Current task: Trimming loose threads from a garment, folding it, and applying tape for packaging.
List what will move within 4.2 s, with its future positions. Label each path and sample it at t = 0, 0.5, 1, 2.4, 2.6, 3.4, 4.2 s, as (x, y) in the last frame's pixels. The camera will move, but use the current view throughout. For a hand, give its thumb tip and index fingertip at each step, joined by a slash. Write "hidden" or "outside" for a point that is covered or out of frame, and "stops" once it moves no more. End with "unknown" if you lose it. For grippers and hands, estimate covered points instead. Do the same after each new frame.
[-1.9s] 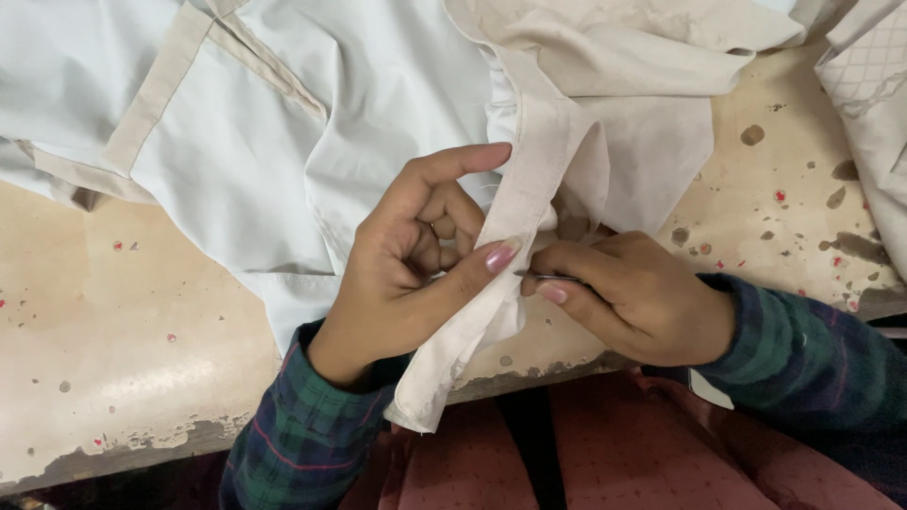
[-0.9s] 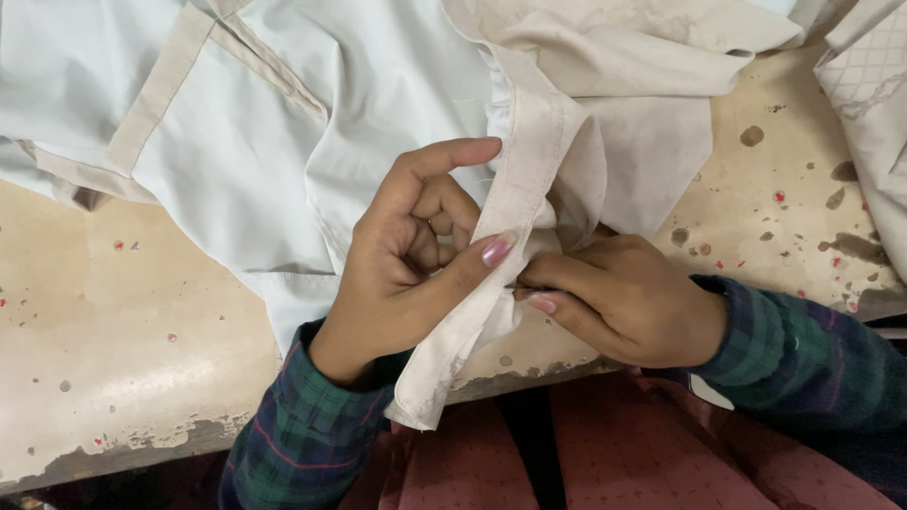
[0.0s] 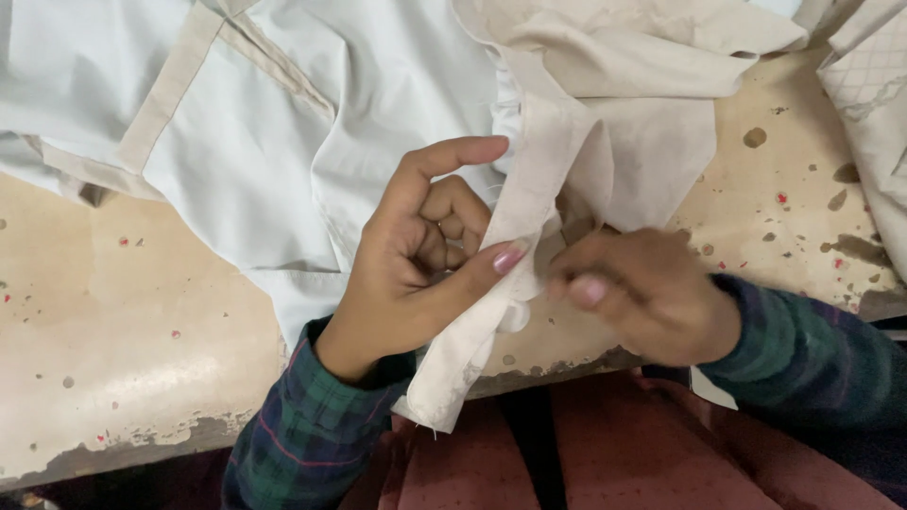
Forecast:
green-handled thread snips: (592, 272) (564, 282) (563, 282) (599, 296) (549, 379) (632, 229) (573, 262)
left hand: (517, 251)/(497, 147) (512, 251)/(489, 146) (513, 253)/(489, 148) (530, 258)/(517, 165) (526, 252)/(506, 162) (537, 281)/(483, 286) (498, 245)/(481, 270)
right hand: (580, 285)/(553, 283) (553, 290)/(532, 283) (555, 292)/(529, 285) (562, 302)/(553, 283) (527, 358)/(532, 350) (552, 241)/(571, 245) (567, 276)/(535, 271)

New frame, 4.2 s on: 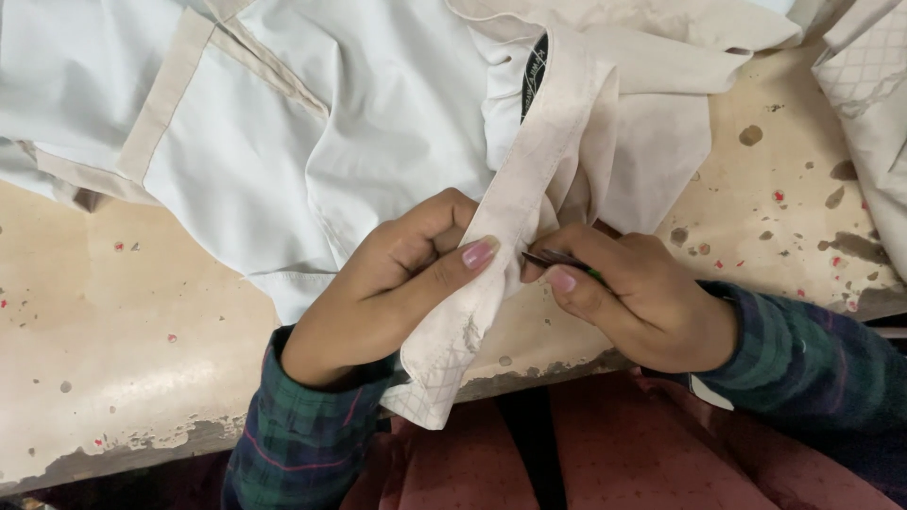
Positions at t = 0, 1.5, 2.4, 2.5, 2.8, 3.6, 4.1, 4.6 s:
green-handled thread snips: (567, 264) (558, 274) (544, 271) (545, 270) (549, 272) (592, 264) (560, 313) (529, 311)
left hand: (489, 249)/(473, 273) (499, 249)/(482, 274) (502, 249)/(486, 273) (502, 249)/(476, 274) (503, 251)/(475, 277) (513, 292)/(534, 271) (495, 252)/(535, 219) (491, 246)/(520, 217)
right hand: (560, 278)/(529, 273) (552, 281)/(536, 275) (548, 284)/(537, 269) (547, 284)/(538, 269) (556, 286)/(523, 277) (543, 272)/(559, 244) (556, 328)/(526, 306) (530, 328)/(503, 308)

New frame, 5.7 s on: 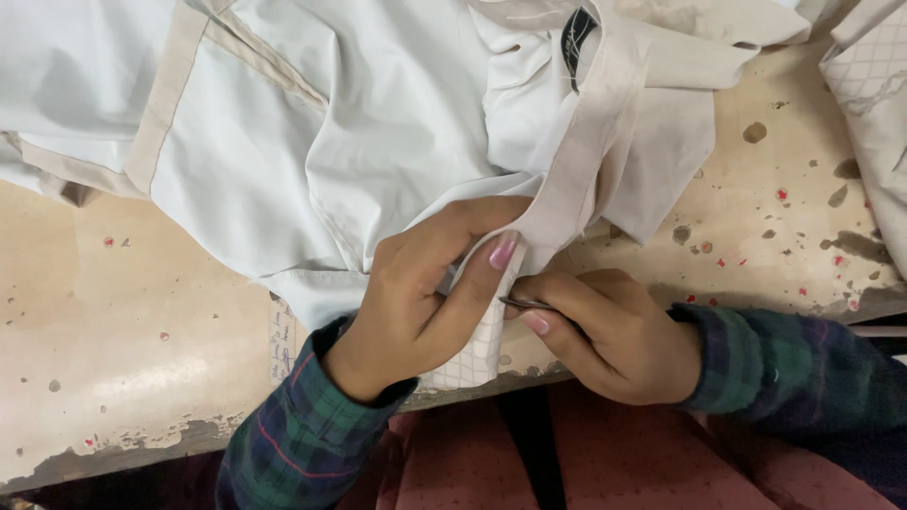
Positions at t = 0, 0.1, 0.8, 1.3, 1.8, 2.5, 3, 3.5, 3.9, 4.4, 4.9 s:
green-handled thread snips: (533, 305) (535, 305) (548, 295) (547, 296) (545, 296) (540, 301) (539, 302) (543, 298) (547, 301) (683, 246) (628, 240)
left hand: (503, 244)/(536, 213) (503, 244)/(531, 214) (508, 243)/(537, 209) (506, 245)/(534, 208) (509, 247)/(537, 209) (508, 254)/(537, 214) (508, 254)/(536, 211) (505, 252)/(534, 213) (513, 255)/(538, 216) (524, 262)/(547, 216) (535, 280)/(493, 297)
right hand: (536, 321)/(510, 299) (538, 321)/(515, 298) (550, 312)/(518, 287) (549, 313)/(513, 282) (546, 313)/(515, 288) (557, 313)/(519, 292) (549, 316)/(518, 288) (551, 313)/(515, 285) (558, 316)/(546, 335) (694, 245)/(681, 331) (566, 254)/(575, 238)

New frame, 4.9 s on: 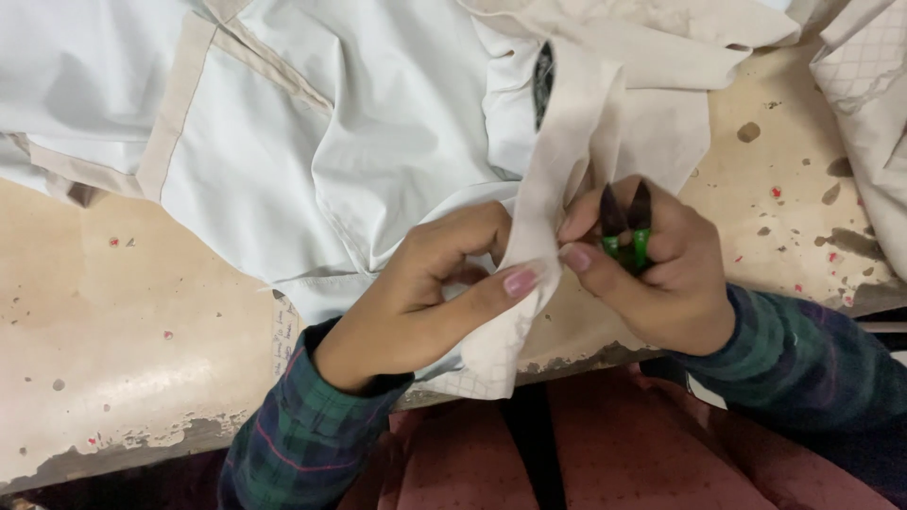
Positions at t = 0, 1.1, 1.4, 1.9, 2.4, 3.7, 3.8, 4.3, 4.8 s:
green-handled thread snips: (625, 234) (563, 274) (563, 274) (589, 275) (643, 272) (574, 270) (575, 270) (574, 271) (565, 287)
left hand: (533, 270)/(493, 289) (511, 236)/(496, 281) (512, 238)/(496, 283) (512, 240)/(525, 273) (536, 251)/(532, 288) (518, 241)/(530, 274) (518, 242)/(527, 278) (524, 243)/(528, 284) (528, 248)/(503, 297)
right hand: (564, 249)/(573, 233) (560, 288)/(539, 276) (557, 288)/(537, 276) (574, 283)/(542, 269) (568, 256)/(577, 249) (567, 284)/(540, 272) (568, 284)/(537, 272) (567, 282)/(539, 276) (573, 297)/(557, 277)

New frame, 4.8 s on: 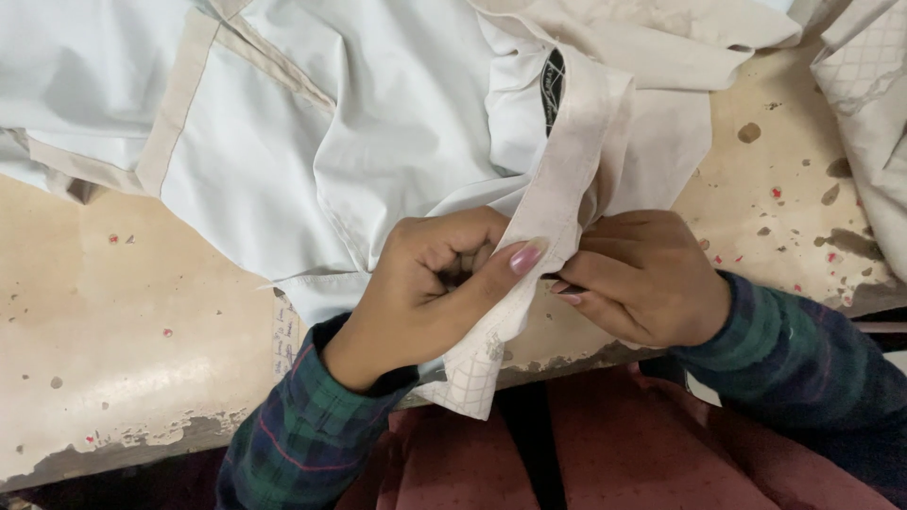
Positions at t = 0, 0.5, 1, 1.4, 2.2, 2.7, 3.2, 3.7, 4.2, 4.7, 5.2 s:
green-handled thread snips: (570, 286) (578, 327) (559, 294) (559, 295) (661, 253) (634, 278) (750, 230) (625, 307) (579, 349) (580, 351) (628, 307)
left hand: (535, 246)/(509, 295) (520, 234)/(518, 273) (523, 237)/(516, 273) (521, 242)/(518, 276) (532, 245)/(528, 275) (538, 246)/(519, 285) (531, 241)/(478, 288) (528, 238)/(494, 282) (532, 239)/(521, 263) (528, 236)/(507, 261) (524, 232)/(510, 257)
right hand: (578, 296)/(561, 276) (600, 344)/(558, 314) (555, 304)/(530, 287) (556, 308)/(530, 290) (603, 261)/(623, 236) (563, 268)/(575, 264) (709, 182)/(730, 187) (537, 308)/(548, 290) (518, 340)/(504, 330) (503, 349)/(496, 322) (603, 317)/(581, 312)

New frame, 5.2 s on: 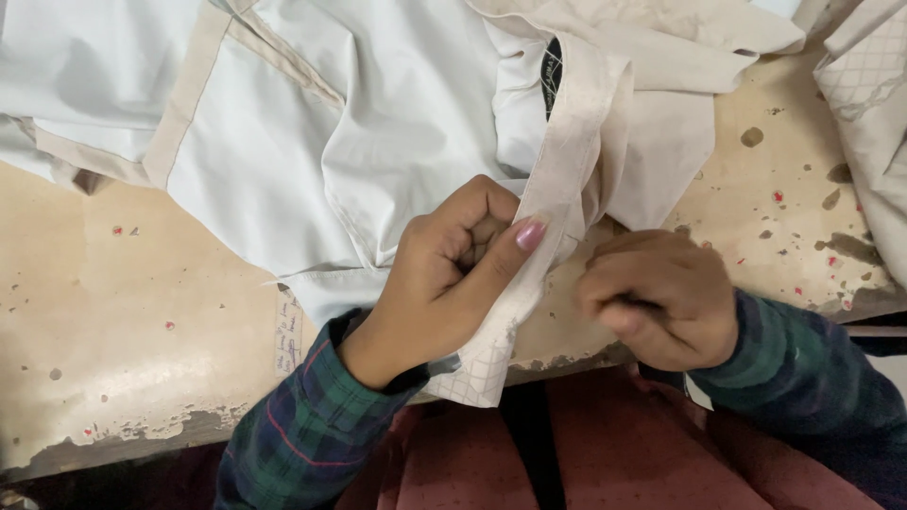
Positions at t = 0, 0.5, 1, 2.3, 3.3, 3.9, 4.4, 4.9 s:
beige garment with white lining: (453, 122) (458, 118) (455, 119) (456, 118) (454, 110) (439, 172) (398, 183) (434, 265)
green-handled thread snips: (635, 303) (569, 291) (567, 292) (601, 309) (784, 174) (816, 189) (843, 203) (843, 203)
left hand: (535, 227)/(519, 252) (528, 226)/(525, 244) (527, 225)/(521, 246) (544, 232)/(525, 253) (531, 217)/(526, 238) outside/(33, 385) (252, 258)/(165, 211) (6, 408)/(39, 363)
right hand: (611, 312)/(587, 308) (562, 303)/(533, 298) (559, 304)/(530, 294) (552, 288)/(567, 301) (773, 193)/(791, 129) (713, 172)/(775, 72) (687, 226)/(631, 181) (780, 20)/outside

